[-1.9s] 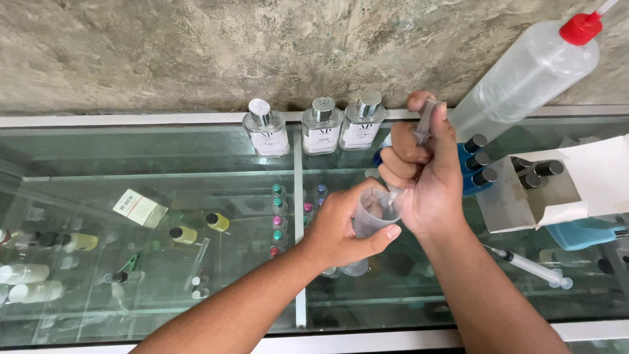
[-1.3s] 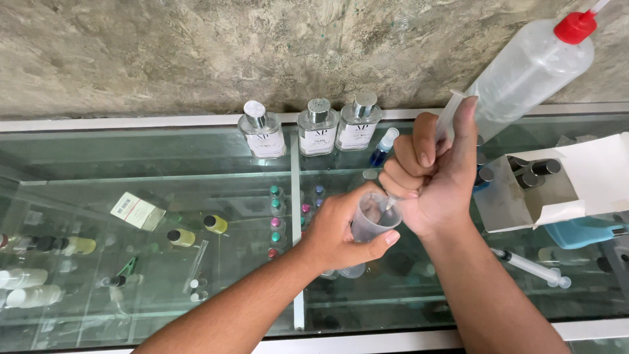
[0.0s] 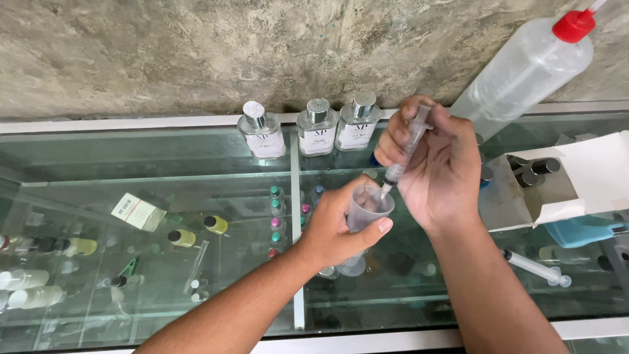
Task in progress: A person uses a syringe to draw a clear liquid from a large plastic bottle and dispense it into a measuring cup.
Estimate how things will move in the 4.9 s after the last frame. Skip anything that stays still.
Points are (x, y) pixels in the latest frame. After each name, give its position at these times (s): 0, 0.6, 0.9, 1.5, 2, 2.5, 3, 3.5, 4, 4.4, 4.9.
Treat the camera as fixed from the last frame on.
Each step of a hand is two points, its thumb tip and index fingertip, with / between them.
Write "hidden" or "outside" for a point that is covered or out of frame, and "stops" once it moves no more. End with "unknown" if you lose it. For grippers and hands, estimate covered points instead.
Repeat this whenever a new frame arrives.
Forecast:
clear plastic syringe: (406, 149) (398, 146) (395, 153) (390, 161) (384, 158) (387, 154) (393, 154) (393, 154) (392, 157) (397, 160) (398, 161)
right hand: (435, 111)/(409, 120) (420, 103)/(397, 108) (424, 112)/(394, 120) (411, 132)/(395, 134) (394, 123)/(383, 125) (398, 119)/(382, 118) (408, 116)/(396, 112) (411, 114)/(398, 110) (409, 119)/(404, 138) (419, 121)/(420, 140) (415, 117)/(419, 138)

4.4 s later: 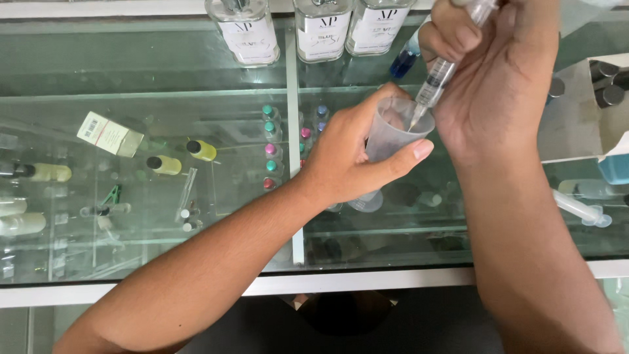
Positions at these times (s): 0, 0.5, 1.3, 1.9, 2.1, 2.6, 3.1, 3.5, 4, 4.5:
clear plastic syringe: (450, 51) (453, 52) (499, 39) (534, 31) (520, 45) (502, 61) (454, 54) (414, 54) (407, 51) (423, 41)
left hand: (425, 147)/(414, 116) (425, 147)/(409, 119) (427, 160)/(412, 130) (428, 157)/(411, 128) (427, 158)/(412, 130) (427, 158)/(414, 128) (421, 147)/(405, 122) (410, 139)/(403, 100) (408, 132)/(401, 101) (416, 132)/(394, 117)
right hand: outside/(495, 13) outside/(495, 9) outside/(529, 9) outside/(553, 62) outside/(564, 42) outside outside outside outside outside

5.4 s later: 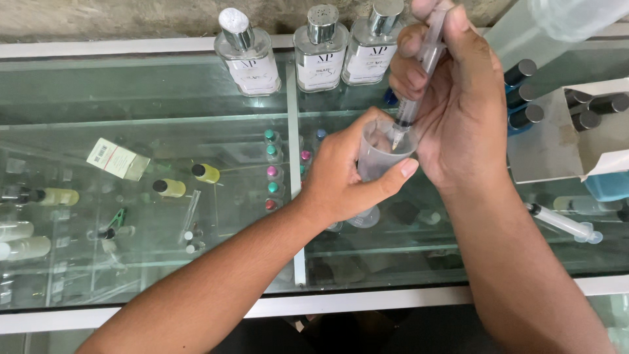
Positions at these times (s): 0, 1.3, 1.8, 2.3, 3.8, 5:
clear plastic syringe: (421, 74) (421, 92) (423, 92) (427, 82) (438, 86) (438, 88)
left hand: (411, 165)/(392, 144) (415, 169)/(390, 151) (414, 171)/(397, 146) (415, 171)/(395, 145) (416, 175)/(400, 148) (417, 178)/(400, 150)
right hand: (459, 21)/(417, 14) (451, 41)/(438, 61) (448, 43)/(448, 65) (467, 24)/(434, 55) (491, 13)/(456, 13) (506, 5)/outside

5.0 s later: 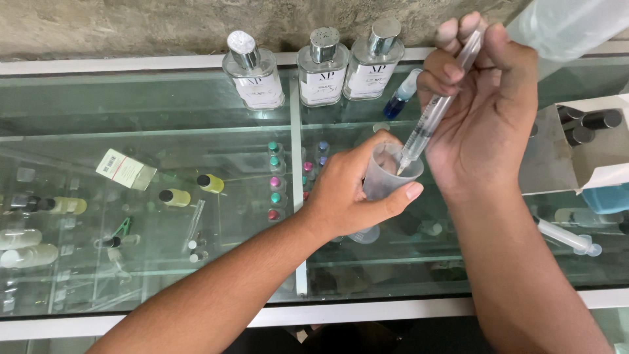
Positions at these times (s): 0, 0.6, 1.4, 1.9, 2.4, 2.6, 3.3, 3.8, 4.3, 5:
clear plastic syringe: (435, 106) (440, 98) (432, 104) (430, 103) (434, 104) (436, 102) (442, 104) (436, 105) (442, 106) (459, 110)
right hand: (496, 32)/(467, 25) (500, 24)/(460, 14) (475, 37)/(454, 23) (488, 28)/(442, 21) (494, 27)/(449, 16) (496, 27)/(455, 15) (510, 25)/(471, 10) (497, 30)/(454, 25) (509, 27)/(469, 24) (548, 26)/(501, 18)

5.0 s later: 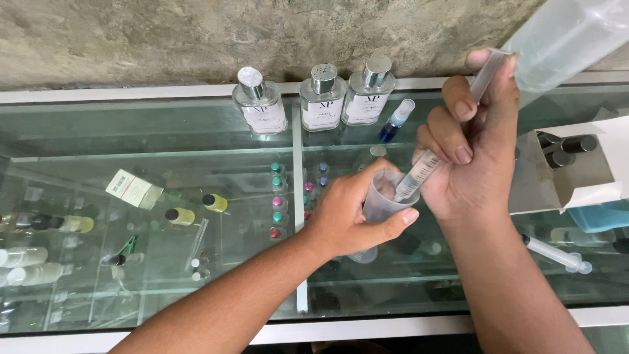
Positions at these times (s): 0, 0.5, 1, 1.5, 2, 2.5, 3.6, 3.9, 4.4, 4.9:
clear plastic syringe: (442, 138) (442, 114) (453, 116) (452, 124) (447, 131) (441, 137) (439, 141) (438, 145) (433, 151) (419, 144)
right hand: (511, 70)/(473, 62) (473, 76)/(467, 20) (520, 66)/(511, 15) (522, 68)/(494, 50) (526, 68)/(485, 66) (504, 63)/(476, 77) (486, 79)/(475, 77) (481, 85)/(476, 79) (466, 99)/(474, 81) (467, 100)/(441, 77)

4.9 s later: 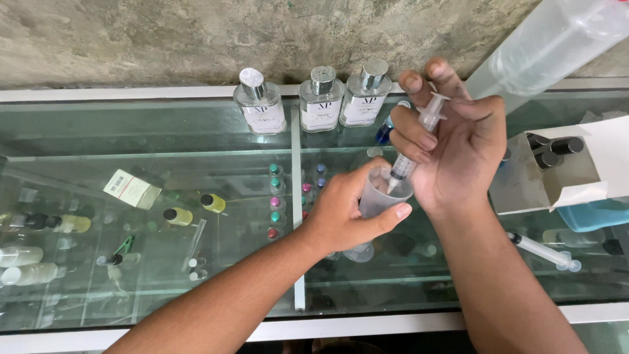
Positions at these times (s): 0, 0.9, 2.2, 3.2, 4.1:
left hand: (406, 209)/(390, 191) (406, 209)/(387, 190) (405, 209)/(384, 190) (378, 185)/(389, 182) (379, 185)/(387, 183)
right hand: (459, 101)/(436, 79) (434, 89)/(416, 91) (440, 90)/(427, 97) (439, 90)/(426, 98) (431, 96)/(421, 105)

